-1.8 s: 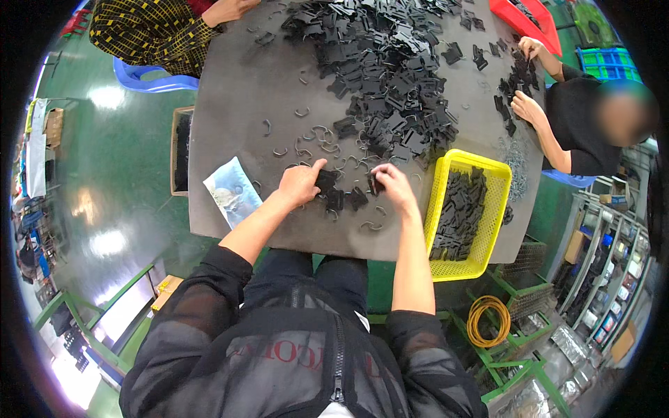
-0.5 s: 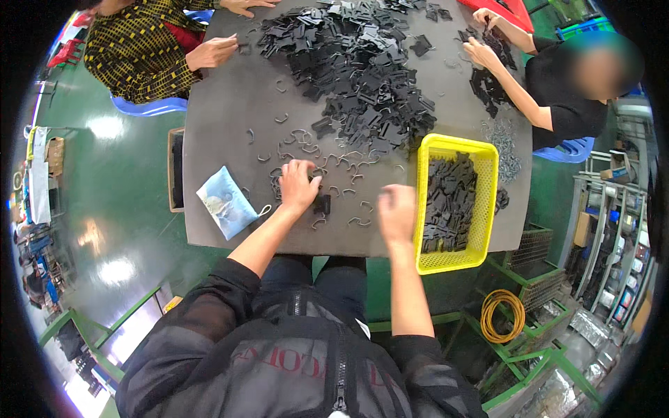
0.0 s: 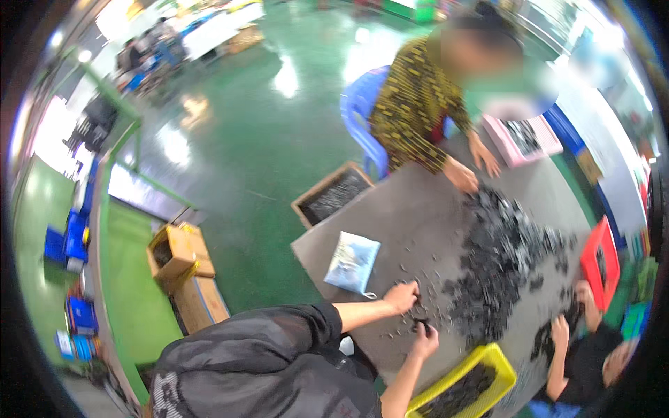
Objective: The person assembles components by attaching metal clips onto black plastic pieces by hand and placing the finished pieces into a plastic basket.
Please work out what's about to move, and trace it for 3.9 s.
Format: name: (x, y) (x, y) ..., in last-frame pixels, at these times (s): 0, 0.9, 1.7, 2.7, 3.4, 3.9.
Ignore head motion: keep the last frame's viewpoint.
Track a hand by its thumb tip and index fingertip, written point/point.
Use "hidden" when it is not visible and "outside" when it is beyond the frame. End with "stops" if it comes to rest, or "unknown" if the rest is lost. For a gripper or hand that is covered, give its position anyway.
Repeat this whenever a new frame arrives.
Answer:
left hand: (414, 298)/(415, 292) (281, 408)/outside (421, 325)/(453, 379) (450, 285)/(461, 277) (421, 265)/(429, 257) (397, 279)/(401, 263)
right hand: (419, 323)/(427, 324) (425, 317)/(439, 312) (431, 320)/(445, 321) (450, 316)/(461, 312) (461, 320)/(467, 318) (450, 332)/(456, 330)

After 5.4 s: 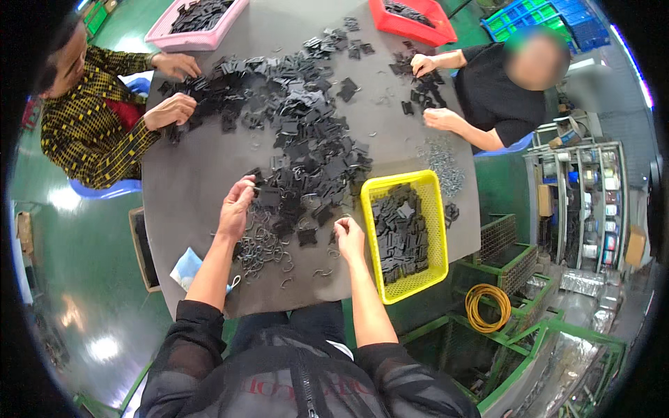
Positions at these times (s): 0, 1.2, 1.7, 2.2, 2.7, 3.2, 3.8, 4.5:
few black plastic pieces: hidden (323, 223) (323, 229) (358, 227) hidden hidden hidden hidden
left hand: (246, 187)/(249, 184) (280, 228)/(279, 207) (277, 212)/(266, 194) (286, 229)/(280, 205) (227, 225)/(220, 213) (286, 231)/(277, 217) (256, 186)/(243, 170) (246, 206)/(248, 204)
right hand: (336, 223)/(338, 222) (319, 232)/(324, 220) (326, 221)/(323, 215) (366, 216)/(361, 208) (355, 211)/(350, 204) (308, 240)/(318, 227) (316, 227)/(325, 211) (324, 235)/(326, 219)

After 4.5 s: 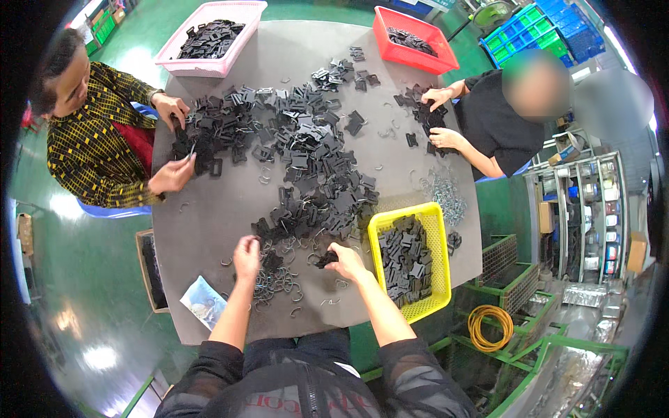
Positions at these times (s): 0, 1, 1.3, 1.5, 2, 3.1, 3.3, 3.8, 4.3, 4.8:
handful of black plastic pieces: (328, 258) (401, 262) (416, 259) (404, 244) hidden hidden hidden hidden hidden hidden
left hand: (253, 240)/(254, 238) (275, 253)/(263, 238) (275, 257)/(268, 248) (270, 250)/(266, 242) (271, 218)/(264, 213) (248, 229)/(247, 220) (235, 240)/(233, 233) (275, 200)/(273, 196) (264, 220)/(262, 217) (241, 236)/(232, 233)
right hand: (328, 267)/(330, 252) (398, 256)/(399, 251) (409, 256)/(418, 251) (394, 249)/(411, 235) (285, 241)/(291, 238) (319, 216)/(323, 213) (316, 224)/(316, 224) (323, 253)/(320, 251) (298, 253)/(302, 246) (290, 247)/(292, 246)

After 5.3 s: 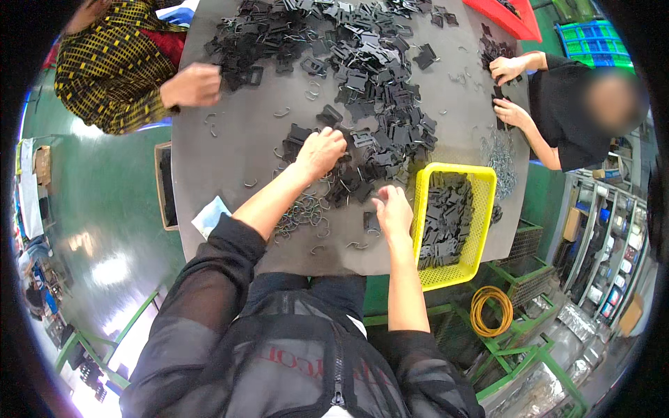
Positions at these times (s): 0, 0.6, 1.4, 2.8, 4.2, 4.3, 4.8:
few black plastic pieces: hidden hidden (366, 203) (334, 185) hidden hidden hidden
black plastic piece: hidden hidden hidden hidden (342, 212) (354, 208) (365, 172)
stack of black plastic pieces: hidden hidden hidden (289, 174) (315, 190) (308, 185) (311, 170)
left hand: (340, 153)/(339, 151) (344, 188)/(348, 181) (315, 159)/(310, 157) (295, 181)/(284, 167) (321, 197)/(316, 177) (313, 191)/(313, 177) (314, 169)/(303, 155)
right hand: (376, 198)/(383, 194) (378, 176)/(382, 176) (361, 210)/(375, 202) (336, 191)/(342, 179) (348, 215)/(352, 210) (363, 208)/(369, 204) (369, 170)/(370, 165)

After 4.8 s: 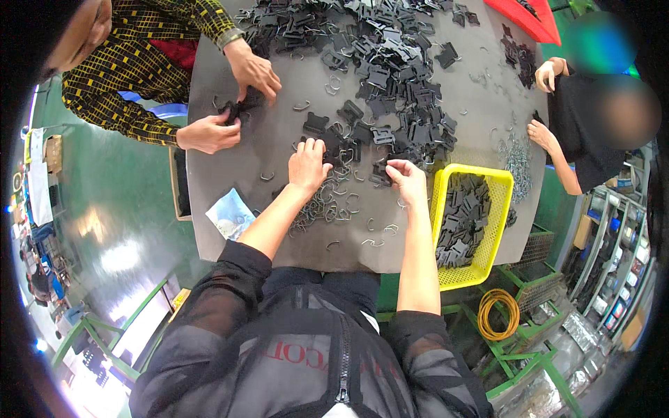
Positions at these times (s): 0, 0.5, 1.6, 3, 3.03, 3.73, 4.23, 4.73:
stack of black plastic pieces: (328, 167) (333, 149) hidden (287, 138) (287, 138) (312, 128) (350, 139) hidden
handful of black plastic pieces: hidden hidden hidden (366, 142) (365, 139) (346, 121) (435, 191) hidden
left hand: (331, 165)/(321, 151) (344, 147)/(352, 141) (374, 145)/(376, 127) (296, 114)/(296, 115) (297, 115)/(298, 114) (316, 138)/(301, 129) (354, 146)/(355, 127) (373, 149)/(365, 130)
right hand: (387, 169)/(388, 164) (402, 156)/(401, 153) (387, 152)/(400, 146) (364, 155)/(376, 140) (361, 150)/(373, 135) (345, 127)/(358, 111) (426, 190)/(433, 184) (433, 179)/(442, 174)

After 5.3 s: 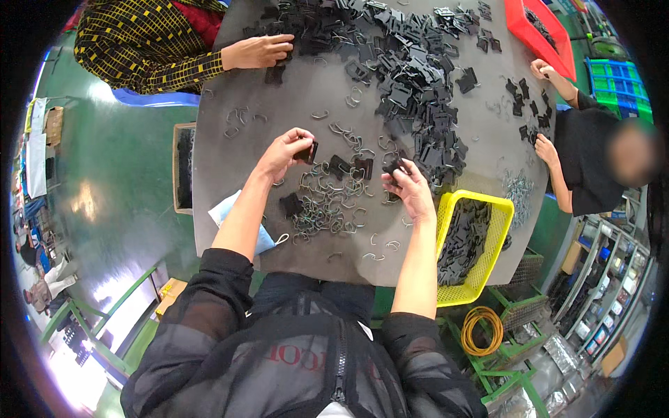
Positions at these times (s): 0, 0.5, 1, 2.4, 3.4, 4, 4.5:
light blue zip pouch: (225, 212) (225, 212) (225, 212) (225, 212) (225, 212) (247, 220) (224, 241)
pile of curved metal clips: (326, 205) (326, 205) (326, 205) (326, 205) (327, 208) (328, 204) (289, 203)
stack of black plastic pieces: (305, 152) (335, 162) (276, 196) hidden hidden hidden hidden
handful of black plastic pieces: (394, 170) (372, 172) (372, 166) hidden hidden hidden hidden
left hand: (316, 140)/(315, 140) (329, 170)/(331, 155) (282, 199)/(280, 193) (425, 146)/(425, 136) (345, 156)/(352, 136) (240, 208)/(209, 203) (211, 238)/(203, 226)
right hand: (394, 169)/(393, 161) (365, 171)/(374, 172) (360, 172)/(373, 163) (438, 176)/(443, 166) (396, 211)/(419, 205) (365, 231)/(391, 225) (285, 196)/(292, 173)

